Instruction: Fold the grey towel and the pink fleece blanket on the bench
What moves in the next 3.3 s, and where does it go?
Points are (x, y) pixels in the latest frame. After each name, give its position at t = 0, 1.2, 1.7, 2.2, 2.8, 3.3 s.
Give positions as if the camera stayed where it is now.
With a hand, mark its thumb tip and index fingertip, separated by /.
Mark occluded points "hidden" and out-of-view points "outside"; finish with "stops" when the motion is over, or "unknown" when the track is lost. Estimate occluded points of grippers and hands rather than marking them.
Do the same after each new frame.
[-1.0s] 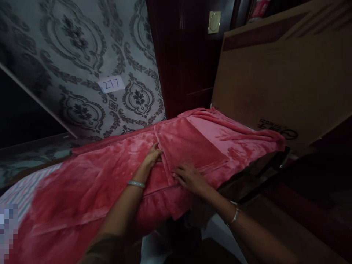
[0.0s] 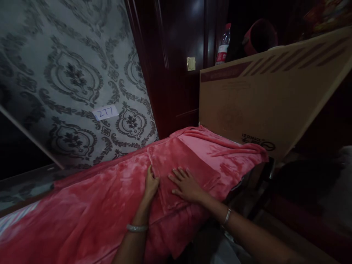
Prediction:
pink fleece blanket: (129, 199) (143, 190) (142, 191) (142, 191) (142, 194) (144, 190)
left hand: (159, 176)/(153, 164) (168, 157)/(162, 151) (168, 157)/(162, 152) (169, 157)/(162, 153) (164, 153)/(156, 150) (175, 170)/(171, 160)
right hand: (171, 191)/(168, 175) (178, 169)/(178, 157) (171, 148)/(169, 141) (171, 150)/(172, 145) stops

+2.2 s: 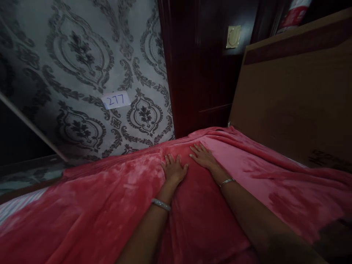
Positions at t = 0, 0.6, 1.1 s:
left hand: (186, 164)/(178, 156) (180, 157)/(171, 151) (194, 187)/(189, 170)

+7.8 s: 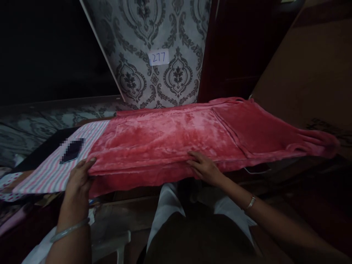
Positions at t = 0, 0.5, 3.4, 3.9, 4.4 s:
pink fleece blanket: (179, 136) (180, 139) (184, 140) (191, 136) (215, 130)
left hand: (98, 160)/(94, 159) (102, 168)/(97, 166) (110, 158)/(103, 157) (107, 141)/(107, 139) unknown
right hand: (192, 166)/(187, 164) (194, 164)/(190, 165) (180, 169)/(174, 156) (181, 160)/(176, 150) (215, 135)/(208, 135)

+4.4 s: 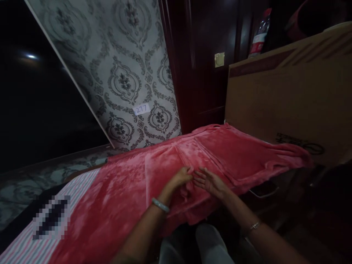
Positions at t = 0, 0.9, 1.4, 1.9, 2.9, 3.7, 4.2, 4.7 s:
pink fleece blanket: (201, 163) (191, 167) (198, 166) (199, 167) (201, 169) (203, 166) (205, 166) (206, 168)
right hand: (202, 168)/(196, 169) (178, 153)/(177, 147) (185, 150)/(186, 149) (184, 145)/(184, 147) (187, 142)/(187, 145) (197, 166)/(200, 162) (207, 169)/(210, 169) (211, 172)/(213, 172)

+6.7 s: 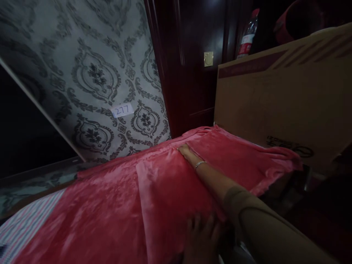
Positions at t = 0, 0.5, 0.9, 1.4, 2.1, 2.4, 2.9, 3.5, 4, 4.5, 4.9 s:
left hand: (214, 238)/(220, 220) (194, 217)/(200, 208) (164, 182)/(159, 171) (163, 181)/(159, 171) (162, 179)/(159, 171) (154, 178)/(150, 173) (148, 178)/(139, 171) (147, 176)/(140, 172) (146, 161)/(144, 158) (146, 162)/(146, 159) (147, 163)/(148, 159)
right hand: (174, 147)/(176, 150) (171, 153)/(171, 145) (168, 160)/(169, 153) (173, 161)/(173, 153) (207, 200)/(199, 184) (196, 210)/(191, 192) (197, 211)/(191, 193) (199, 207)/(194, 190) (213, 197)/(210, 180) (220, 206)/(210, 205) (174, 233)/(171, 229)

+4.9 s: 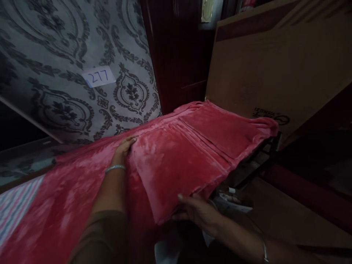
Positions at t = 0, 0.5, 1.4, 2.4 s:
left hand: (139, 140)/(138, 137) (132, 140)/(131, 137) (137, 140)/(133, 141) (162, 158)/(156, 147)
right hand: (178, 196)/(173, 194) (165, 200)/(165, 200) (171, 223)/(165, 214) unknown

